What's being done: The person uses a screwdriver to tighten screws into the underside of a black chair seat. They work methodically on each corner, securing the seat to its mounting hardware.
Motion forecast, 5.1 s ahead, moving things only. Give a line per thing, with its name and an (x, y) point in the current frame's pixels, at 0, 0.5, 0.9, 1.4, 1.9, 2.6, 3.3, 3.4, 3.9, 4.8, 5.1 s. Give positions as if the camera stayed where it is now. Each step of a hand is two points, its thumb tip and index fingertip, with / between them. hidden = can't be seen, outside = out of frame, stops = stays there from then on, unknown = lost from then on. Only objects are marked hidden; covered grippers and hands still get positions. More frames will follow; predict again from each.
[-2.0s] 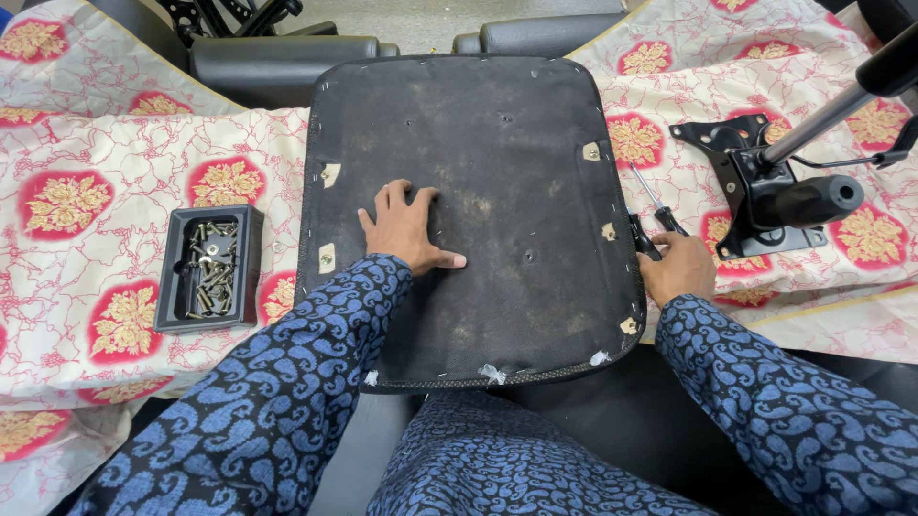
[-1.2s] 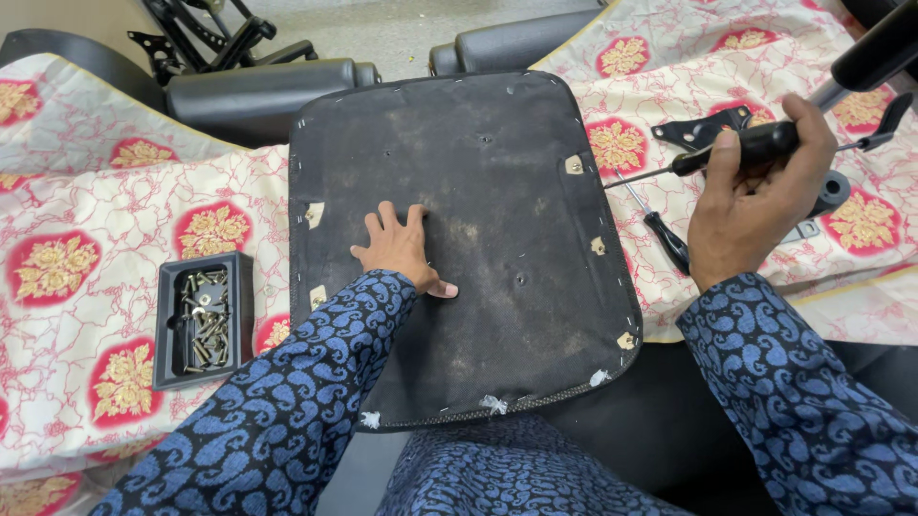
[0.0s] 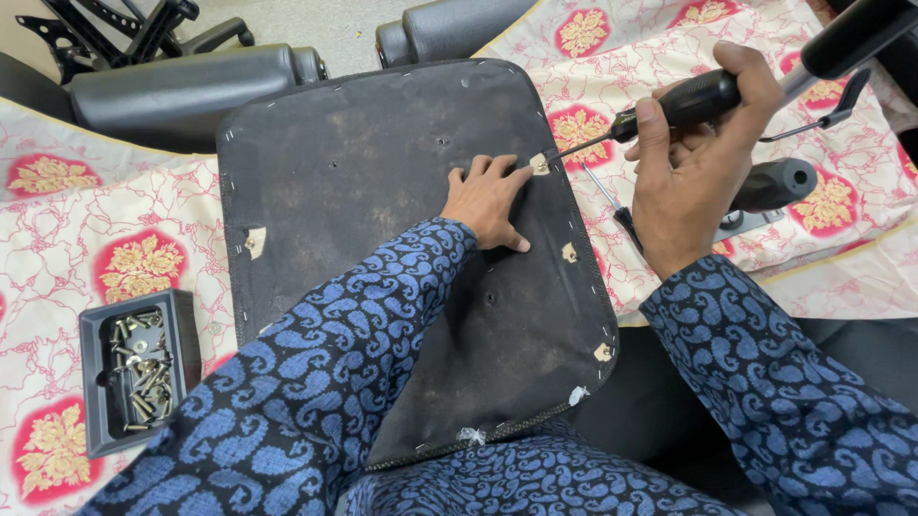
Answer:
large black-handled screwdriver: (638, 122) (637, 116) (636, 115) (634, 122) (622, 123) (608, 120) (631, 108) (633, 108) (635, 98) stops
right hand: (643, 113)/(717, 69) (622, 113)/(703, 63) (615, 110)/(704, 60) (610, 122)/(695, 70) (625, 127)/(699, 59) (618, 110)/(686, 52) (677, 78)/(712, 44) (684, 73)/(706, 48) (692, 64)/(717, 12) (686, 53)/(719, 12) (695, 69)/(724, 19)

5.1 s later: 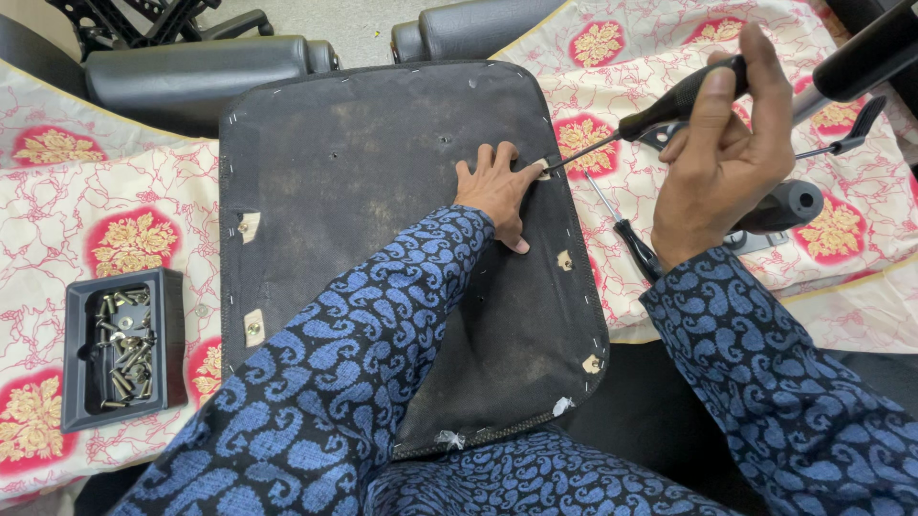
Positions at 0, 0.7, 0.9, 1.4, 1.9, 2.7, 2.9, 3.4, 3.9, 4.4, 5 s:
right hand: (715, 87)/(747, 39) (712, 73)/(736, 45) (728, 88)/(752, 45) (721, 82)/(750, 42) (733, 85)/(770, 40) (732, 87)/(762, 44) (725, 78)/(755, 47) (724, 81)/(744, 52) (728, 77)/(737, 52) (742, 96)/(753, 49) (749, 94)/(761, 50)

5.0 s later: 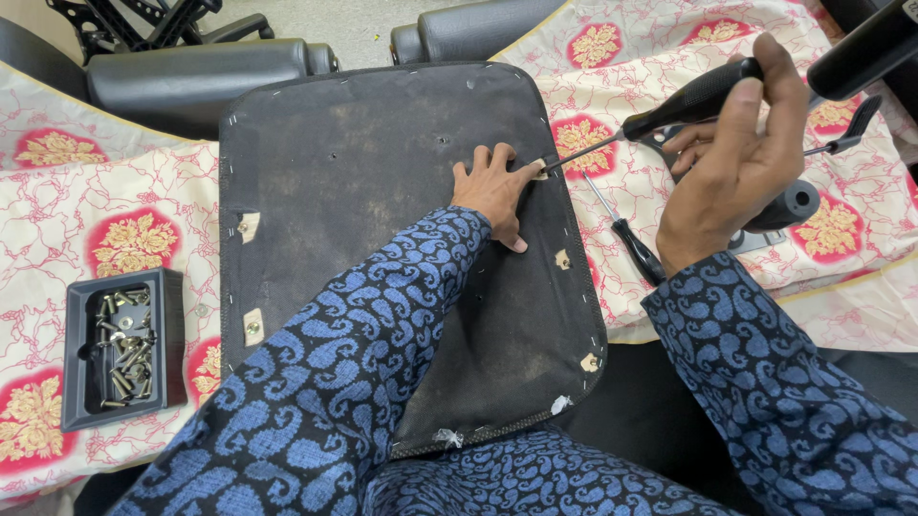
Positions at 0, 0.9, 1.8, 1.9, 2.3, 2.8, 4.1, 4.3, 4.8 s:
right hand: (748, 91)/(759, 47) (745, 95)/(772, 42) (731, 76)/(750, 50) (737, 80)/(757, 50) (741, 82)/(754, 52) (751, 85)/(751, 43) (753, 86)/(763, 42) (729, 74)/(744, 50) (735, 81)/(746, 52)

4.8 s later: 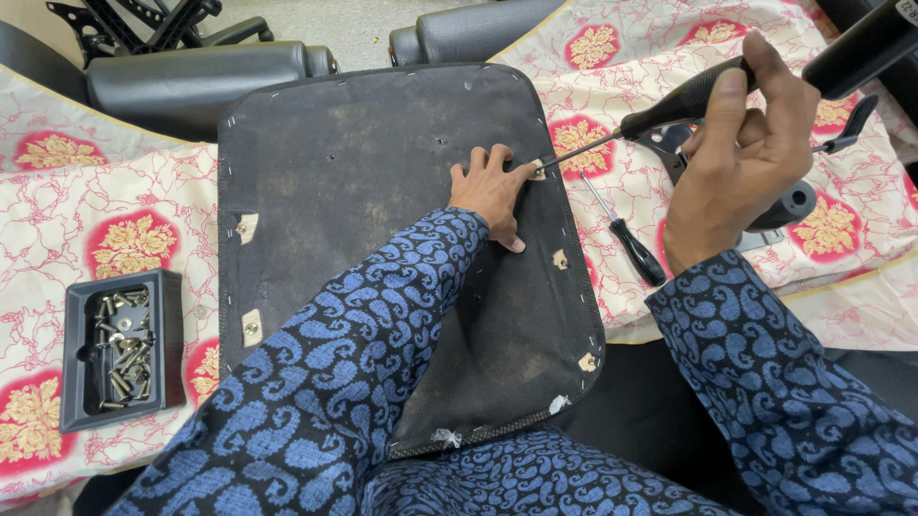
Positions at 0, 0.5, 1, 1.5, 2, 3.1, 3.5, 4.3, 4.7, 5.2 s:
right hand: (732, 77)/(743, 49) (737, 85)/(761, 46) (728, 77)/(743, 45) (732, 73)/(753, 38) (727, 73)/(742, 48) (723, 72)/(743, 45) (726, 74)/(749, 44) (744, 90)/(762, 42) (731, 75)/(750, 42) (725, 71)/(737, 47)

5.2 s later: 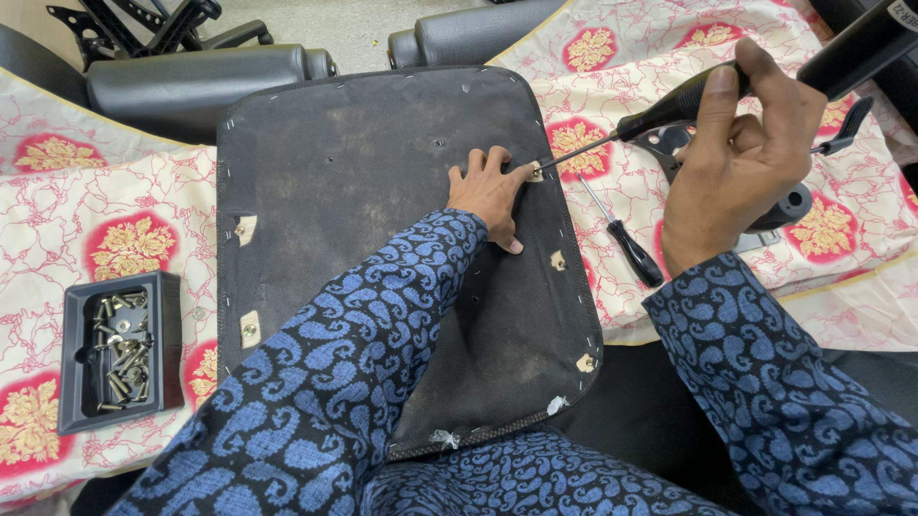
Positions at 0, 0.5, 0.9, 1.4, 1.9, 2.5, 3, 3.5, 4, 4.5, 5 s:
right hand: (726, 73)/(738, 48) (729, 67)/(739, 54) (738, 77)/(753, 43) (735, 74)/(745, 51) (740, 76)/(750, 49) (742, 79)/(762, 48) (749, 85)/(771, 44) (755, 93)/(763, 49) (755, 93)/(767, 47) (747, 93)/(777, 48) (724, 91)/(756, 45)

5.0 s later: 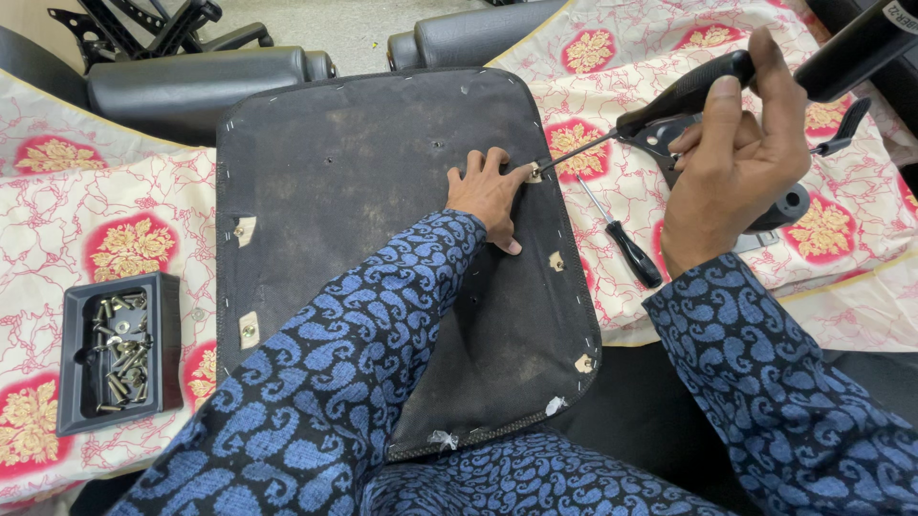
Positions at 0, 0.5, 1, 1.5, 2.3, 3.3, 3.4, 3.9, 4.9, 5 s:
right hand: (724, 92)/(756, 46) (718, 83)/(744, 43) (728, 80)/(754, 44) (716, 80)/(736, 45) (708, 70)/(728, 49) (721, 70)/(732, 52) (715, 66)/(729, 50) (708, 71)/(730, 48) (708, 74)/(726, 49) (718, 77)/(733, 45)

